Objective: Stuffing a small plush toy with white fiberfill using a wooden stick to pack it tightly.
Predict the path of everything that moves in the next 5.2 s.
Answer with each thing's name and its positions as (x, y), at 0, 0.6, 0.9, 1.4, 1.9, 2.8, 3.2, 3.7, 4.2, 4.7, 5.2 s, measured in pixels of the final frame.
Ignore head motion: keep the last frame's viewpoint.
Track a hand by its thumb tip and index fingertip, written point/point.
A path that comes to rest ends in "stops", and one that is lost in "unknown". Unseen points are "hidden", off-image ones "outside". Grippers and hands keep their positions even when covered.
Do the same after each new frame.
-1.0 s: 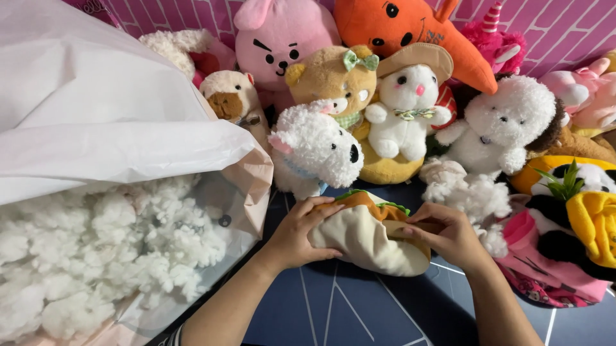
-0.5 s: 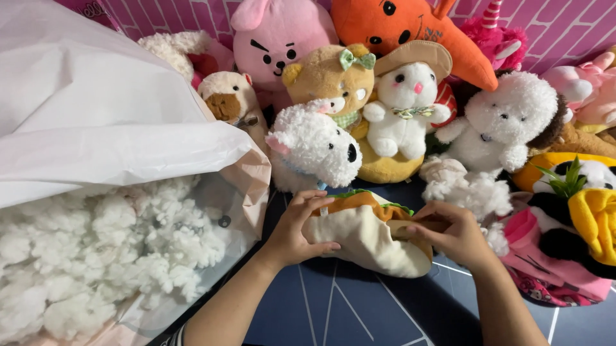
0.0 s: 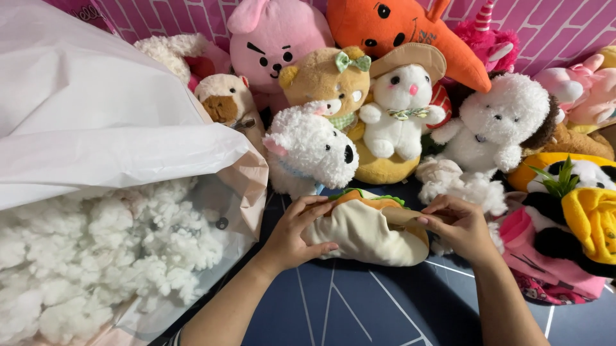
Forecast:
cream and orange sandwich plush toy: (364, 229) (367, 242) (360, 246) (364, 235) (363, 239) (365, 224) (364, 226) (357, 236) (366, 239) (364, 240) (361, 217)
brown wooden stuffing stick: (406, 217) (411, 235) (395, 249) (415, 231) (407, 235) (423, 212) (431, 215) (402, 247) (442, 237) (429, 240) (434, 251)
left hand: (340, 247)/(335, 203) (339, 234)/(343, 226) (345, 230)/(348, 222) (329, 241)/(327, 202) (335, 245)/(333, 204) (334, 250)/(327, 198) (333, 253)/(328, 199) (337, 242)/(337, 208) (330, 245)/(330, 200) (335, 247)/(334, 217) (333, 237)/(326, 200)
right hand: (417, 219)/(423, 213) (408, 236)/(412, 229) (377, 254)/(381, 245) (421, 230)/(428, 223) (393, 238)/(400, 227) (433, 210)/(437, 196) (439, 200)/(447, 199) (388, 251)/(408, 238) (432, 232)/(435, 229) (407, 235)/(410, 233) (428, 246)/(425, 242)

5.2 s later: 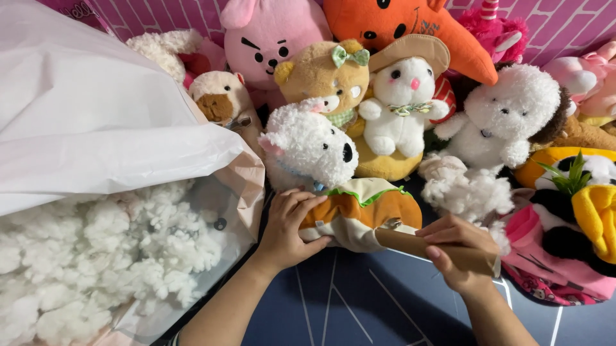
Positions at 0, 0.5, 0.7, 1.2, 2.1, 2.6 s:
brown wooden stuffing stick: (435, 251) (424, 244) (429, 249) (420, 251) (454, 230) (442, 247)
left hand: (332, 236)/(323, 198) (329, 243)/(326, 196) (330, 242)/(323, 193) (337, 250)/(320, 222) (337, 269)/(339, 210) (326, 253)/(334, 206)
right hand: (429, 246)/(426, 242) (407, 240)/(409, 238) (413, 243)/(414, 244) (409, 248)/(408, 239) (463, 216)/(461, 219) (439, 240)/(434, 240)

